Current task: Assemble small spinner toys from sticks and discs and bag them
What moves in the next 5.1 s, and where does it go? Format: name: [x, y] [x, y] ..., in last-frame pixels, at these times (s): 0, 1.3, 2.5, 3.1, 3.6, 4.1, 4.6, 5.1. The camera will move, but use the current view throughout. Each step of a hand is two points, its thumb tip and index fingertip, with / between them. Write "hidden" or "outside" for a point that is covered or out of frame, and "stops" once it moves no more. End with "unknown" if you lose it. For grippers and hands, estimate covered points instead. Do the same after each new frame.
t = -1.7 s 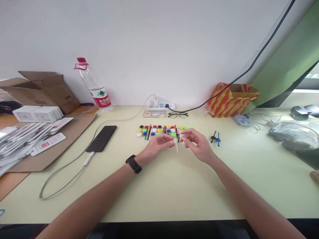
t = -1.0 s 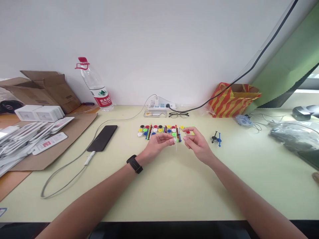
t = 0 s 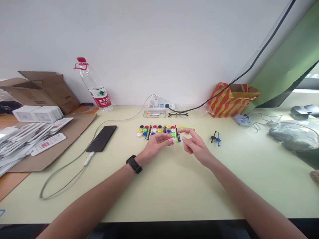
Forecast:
right hand: [184, 138]/[179, 134] [187, 135]/[185, 133] [181, 140]/[181, 132] [182, 140]/[180, 131] [178, 144]/[179, 135] [188, 136]/[184, 136] [177, 144]/[179, 135] [183, 136]/[190, 124]

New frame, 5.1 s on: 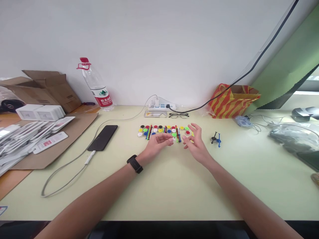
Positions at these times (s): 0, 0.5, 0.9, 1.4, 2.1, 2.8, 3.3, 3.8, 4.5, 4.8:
white spinner stick: [176, 143] [176, 144] [176, 142] [176, 143] [175, 144] [176, 141] [189, 135] [209, 133] hidden hidden
white spinner disc: [174, 140] [175, 140] [175, 141] [174, 140] [176, 140] [175, 140] [190, 135] hidden hidden hidden
left hand: [174, 141]/[173, 138] [175, 142]/[175, 140] [175, 143]/[175, 140] [174, 141]/[173, 138] [175, 143]/[176, 140] [175, 142]/[174, 140] [178, 147]/[180, 141] [179, 150]/[180, 147] stops
right hand: [183, 136]/[190, 124] [180, 141]/[180, 133] [179, 142]/[180, 132] [188, 134]/[184, 130] [182, 139]/[182, 132] [179, 143]/[179, 134] [188, 137]/[190, 127] [209, 138]/[209, 131] [198, 137]/[197, 138] [200, 135]/[202, 137]

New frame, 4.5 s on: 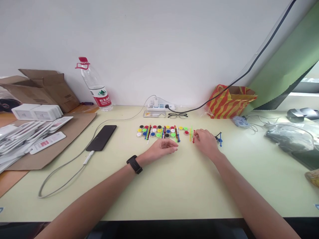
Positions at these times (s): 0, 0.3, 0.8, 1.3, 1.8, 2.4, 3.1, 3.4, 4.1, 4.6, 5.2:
red spinner stick: [194, 136] [195, 137] [193, 133] [193, 134] [188, 142] [178, 151] [177, 138] [174, 142] [178, 143] [177, 146] [175, 143]
red spinner disc: [186, 132] [186, 132] [186, 132] [186, 132] [186, 141] [174, 151] [174, 146] [174, 145] [174, 146] [176, 145] [174, 141]
left hand: [179, 150]/[179, 149] [179, 151]/[179, 149] [178, 151]/[178, 149] [179, 151]/[179, 149] [179, 156]/[179, 145] [176, 148]/[179, 148] [175, 145]/[177, 140] [176, 151]/[179, 143] [176, 147]/[175, 146] [175, 148]/[176, 142] [174, 144]/[173, 140]
right hand: [197, 137]/[195, 138] [198, 135]/[200, 137] [195, 136]/[193, 136] [195, 137]/[192, 138] [188, 144]/[186, 142] [175, 152]/[174, 153] [183, 139]/[178, 140] [179, 145]/[176, 141] [178, 145]/[175, 142] [183, 139]/[181, 133] [184, 137]/[184, 126]

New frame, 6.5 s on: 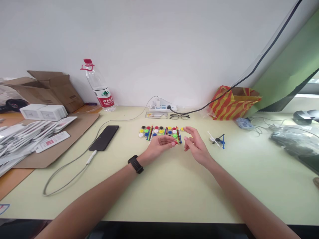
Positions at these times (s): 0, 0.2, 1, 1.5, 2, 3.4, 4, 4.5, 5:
red spinner stick: [177, 143] [176, 145] [178, 145] [174, 140] [175, 141] [177, 143] [177, 143] [185, 144] [205, 133]
red spinner disc: [176, 142] [176, 142] [176, 142] [173, 139] [174, 140] [176, 141] [176, 144] [184, 142] [207, 137]
left hand: [176, 145]/[175, 141] [176, 144]/[174, 141] [176, 145]/[175, 141] [174, 141]/[173, 137] [175, 141]/[173, 139] [176, 143]/[174, 139] [177, 146]/[177, 141] [180, 150]/[179, 142] [179, 150]/[179, 147]
right hand: [185, 138]/[185, 129] [195, 131]/[187, 134] [182, 142]/[182, 134] [203, 126]/[194, 133] [200, 127]/[194, 134] [191, 133]/[188, 136] [179, 144]/[179, 141] [184, 140]/[184, 134] [208, 138]/[205, 135]

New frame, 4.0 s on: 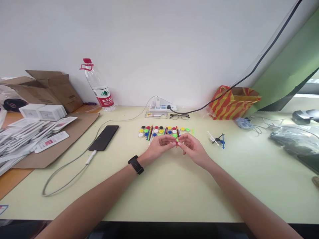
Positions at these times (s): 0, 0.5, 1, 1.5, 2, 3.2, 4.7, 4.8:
red spinner stick: [177, 143] [185, 144] [205, 133] [205, 135] [204, 133] hidden hidden hidden
red spinner disc: [176, 143] [184, 142] [207, 136] hidden hidden hidden hidden hidden
left hand: [177, 145]/[177, 141] [180, 150]/[179, 142] [179, 150]/[179, 147] stops
right hand: [179, 143]/[179, 141] [184, 140]/[184, 134] [208, 138]/[205, 135] [207, 138]/[206, 136] [205, 135]/[205, 133] [195, 137]/[195, 138] [195, 136]/[189, 134] [196, 136]/[191, 135]

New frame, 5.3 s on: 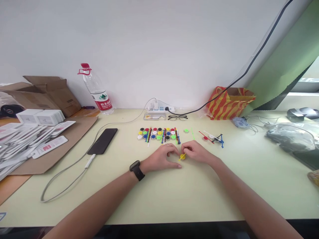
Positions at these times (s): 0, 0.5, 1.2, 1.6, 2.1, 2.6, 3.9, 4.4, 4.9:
yellow spinner stick: [182, 157] [182, 158] [180, 148] [170, 151] [177, 149] [180, 148] [177, 146] [176, 144] [175, 143]
yellow spinner disc: [183, 157] [186, 166] [175, 152] [174, 150] [174, 150] [174, 150] [175, 143] stops
left hand: [182, 169]/[181, 157] [184, 174]/[183, 160] [180, 158]/[178, 153] [180, 157]/[179, 151] [180, 155]/[179, 151] [178, 154]/[176, 153] [175, 145]/[174, 143] [176, 148]/[176, 144] [175, 143]/[174, 141]
right hand: [187, 151]/[187, 156] [187, 162]/[186, 165] [181, 151]/[185, 153] [178, 148]/[180, 153] [178, 150]/[176, 151] [178, 149]/[177, 149] [188, 135]/[186, 140] [178, 146]/[179, 144] [184, 135]/[183, 132]

